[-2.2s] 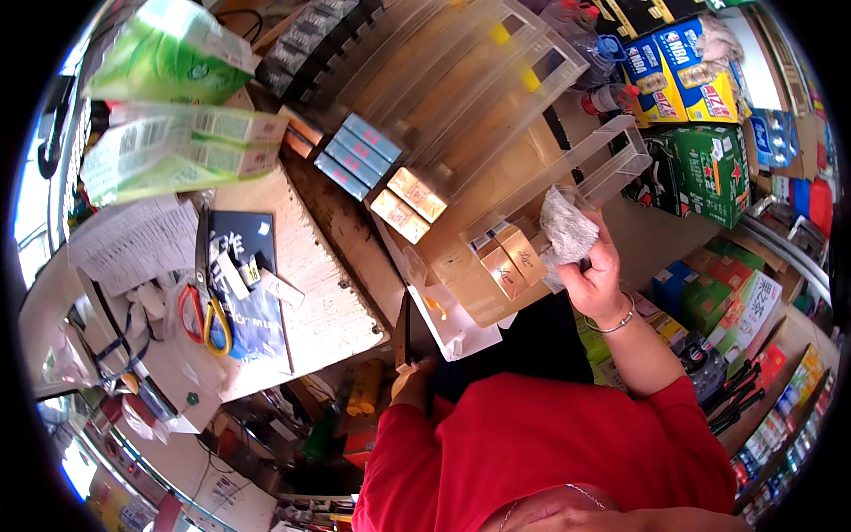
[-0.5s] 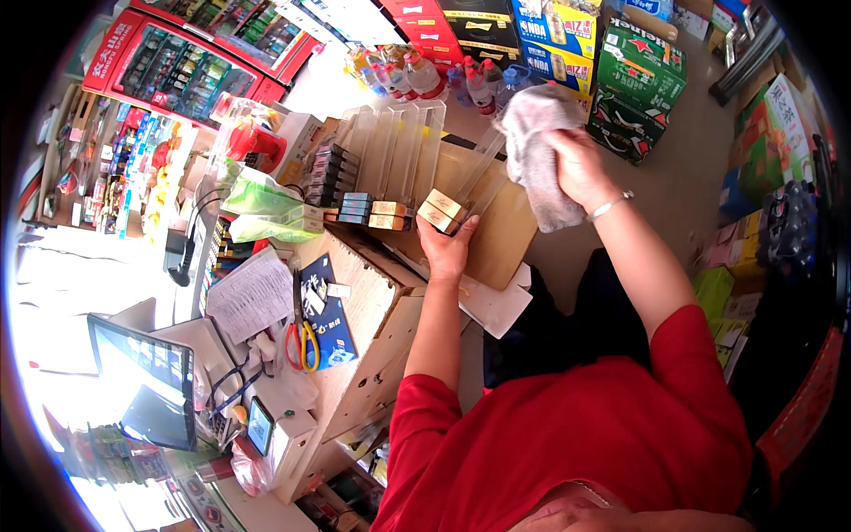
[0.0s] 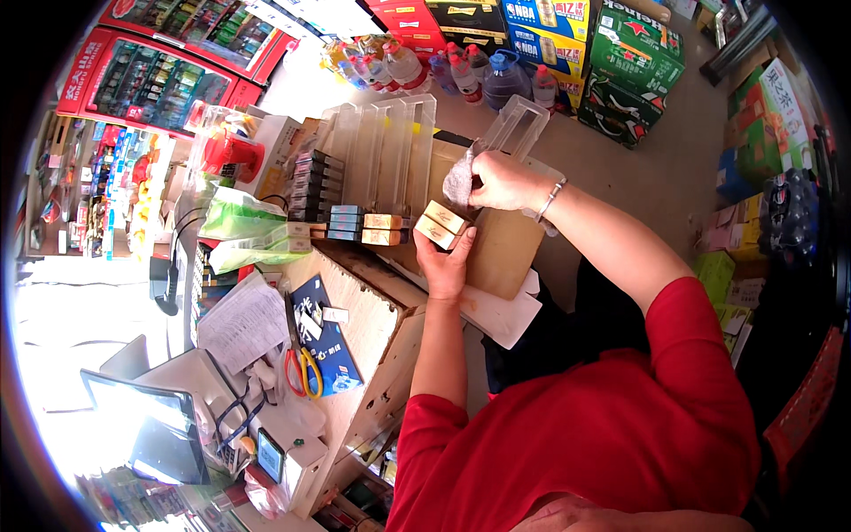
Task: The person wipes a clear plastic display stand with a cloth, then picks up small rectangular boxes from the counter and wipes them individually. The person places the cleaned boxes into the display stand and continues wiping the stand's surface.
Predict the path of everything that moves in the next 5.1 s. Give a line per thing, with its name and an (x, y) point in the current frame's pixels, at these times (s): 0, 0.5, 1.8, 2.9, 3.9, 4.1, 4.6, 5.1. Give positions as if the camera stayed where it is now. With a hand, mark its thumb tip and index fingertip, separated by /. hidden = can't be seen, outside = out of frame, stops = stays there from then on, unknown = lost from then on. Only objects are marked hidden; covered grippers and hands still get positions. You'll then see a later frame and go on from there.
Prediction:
grey cleaning cloth: (461, 180) (458, 185) (498, 166) (449, 192) (510, 173) (495, 184) stops
pair of gold cigarette boxes: (440, 225) (442, 224) (443, 221) (449, 221) (417, 232) (333, 291) (320, 339) (320, 339)
narrow clear plastic display tray: (491, 157) (497, 149) (491, 157) (499, 156) (473, 186) (473, 186) (473, 186) (470, 175)
left hand: (472, 227)/(439, 214) (474, 228)/(440, 214) (473, 224)/(442, 214) (478, 227)/(444, 206) (459, 242)/(407, 212) (353, 307)/(317, 288) (344, 335)/(308, 281) (466, 243)/(466, 233)
right hand: (468, 196)/(463, 187) (473, 204)/(471, 191) (496, 135)/(485, 133) (430, 175)/(422, 165) (483, 185)/(477, 177) (479, 185)/(475, 177) (482, 181)/(474, 176) (482, 194)/(471, 188)

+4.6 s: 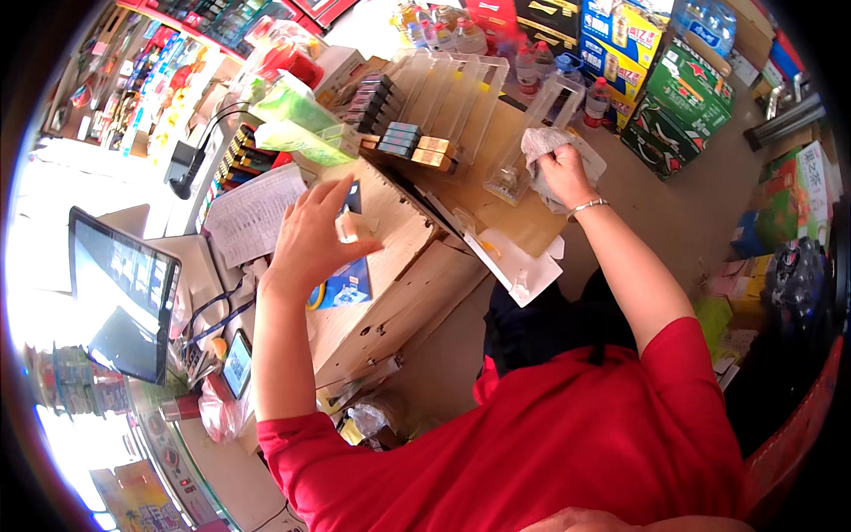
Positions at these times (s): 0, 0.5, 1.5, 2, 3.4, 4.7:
grey cleaning cloth: (544, 153) (539, 154) (551, 177) (537, 188) (524, 208) (519, 190)
narrow clear plastic display tray: (535, 137) (528, 132) (522, 144) (521, 136) (524, 154) (526, 141)
left hand: (369, 240)/(353, 176) (507, 194)/(509, 185) (503, 164)/(507, 157) (511, 157)/(510, 153) (512, 149)/(511, 144) (511, 143)/(514, 139)
right hand: (533, 147)/(527, 141) (531, 156)/(522, 148) (543, 187)/(531, 175) (531, 204)/(518, 189) (527, 214)/(505, 204) (512, 189)/(516, 186)

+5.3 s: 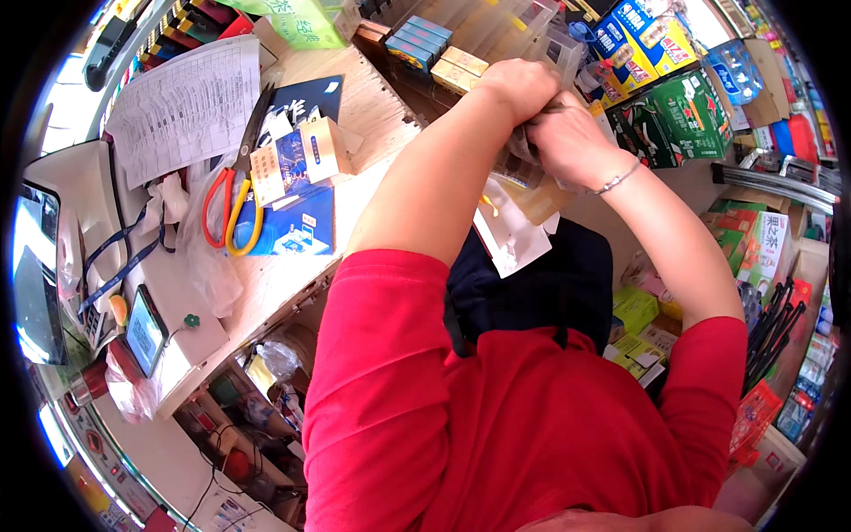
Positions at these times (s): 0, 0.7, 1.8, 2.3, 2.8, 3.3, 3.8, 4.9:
grey cleaning cloth: (524, 144) (513, 173) (560, 148) (581, 122) (572, 117) (578, 117) (578, 117) (581, 129)
narrow clear plastic display tray: (552, 96) (548, 107) (543, 97) (533, 119) (528, 124) (531, 121) (547, 74) (533, 105)
small white price tag: hidden hidden hidden (489, 199) (489, 199) (487, 200) (416, 91) (357, 118)
right hand: (540, 140)/(535, 141) (528, 171)/(514, 167) (567, 137)/(541, 130) (601, 116)/(586, 86) (556, 131)/(582, 112) (495, 216)/(503, 206) (449, 96)/(443, 86) (618, 138)/(605, 132)

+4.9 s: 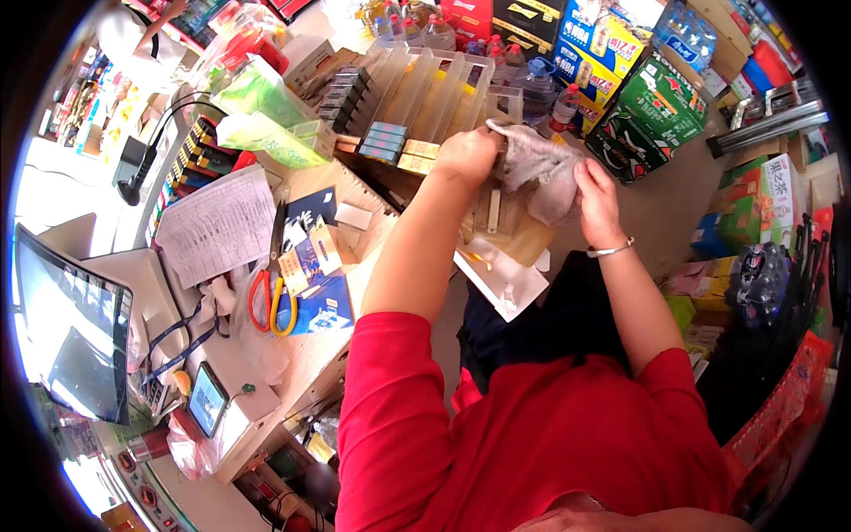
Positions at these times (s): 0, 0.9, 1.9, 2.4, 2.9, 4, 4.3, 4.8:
grey cleaning cloth: (543, 169) (522, 203) (548, 174) (498, 212) (501, 213) (511, 207) (501, 198) (505, 212)
narrow clear plastic display tray: (499, 162) (498, 167) (500, 161) (503, 157) (505, 151) (526, 166) (513, 151) (512, 161)
right hand: (578, 164)/(567, 163) (517, 210)/(521, 193) (504, 226)/(498, 228) (513, 210)/(511, 206) (519, 209)/(515, 203) (531, 233)/(515, 225) (523, 223)/(499, 207) (519, 219)/(488, 194)

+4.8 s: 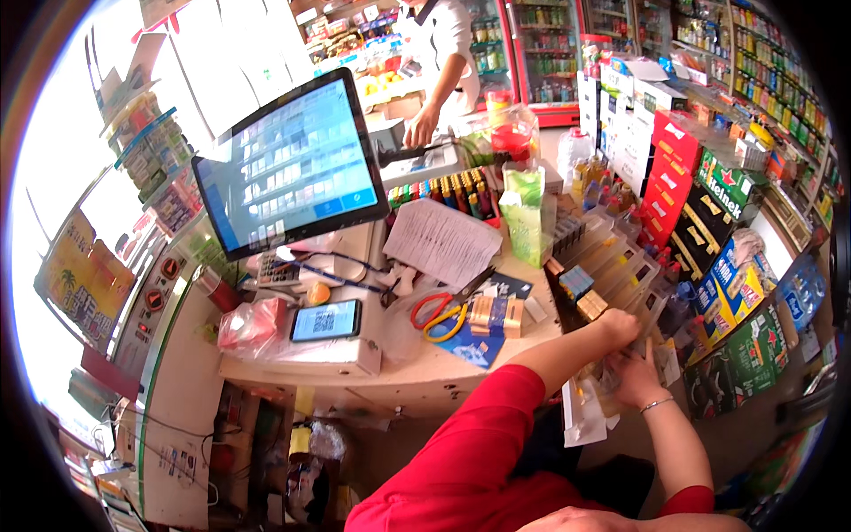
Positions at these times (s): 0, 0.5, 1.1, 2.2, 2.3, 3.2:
left hand: (626, 337)/(624, 335) (521, 207)/(525, 203) (419, 152)/(414, 143) (419, 151)/(422, 147) (420, 154)/(425, 149) (435, 158)/(424, 159)
right hand: (617, 385)/(610, 357) (617, 386)/(611, 359) (619, 390)/(615, 363) stops

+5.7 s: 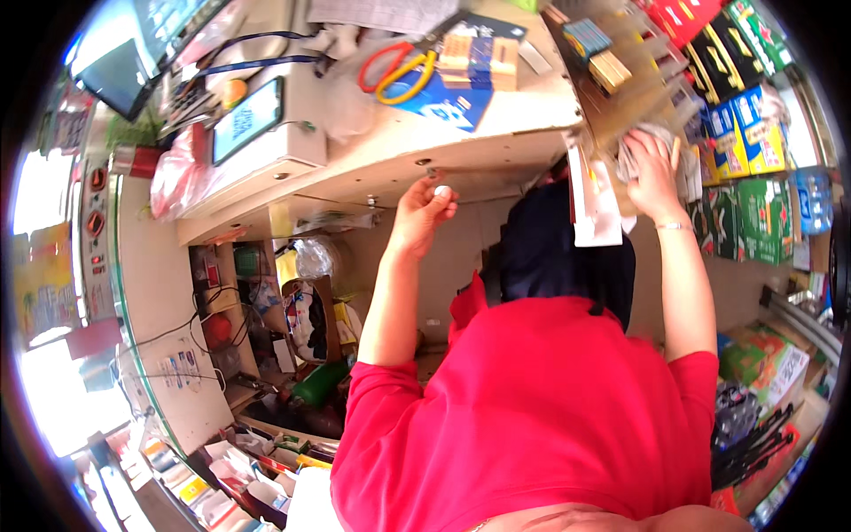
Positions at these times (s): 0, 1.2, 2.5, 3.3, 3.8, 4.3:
silver coins: (443, 193) (413, 216) hidden hidden hidden hidden
left hand: (446, 194)/(437, 179) (395, 213)/(415, 205) (425, 154)/(439, 109) outside outside outside

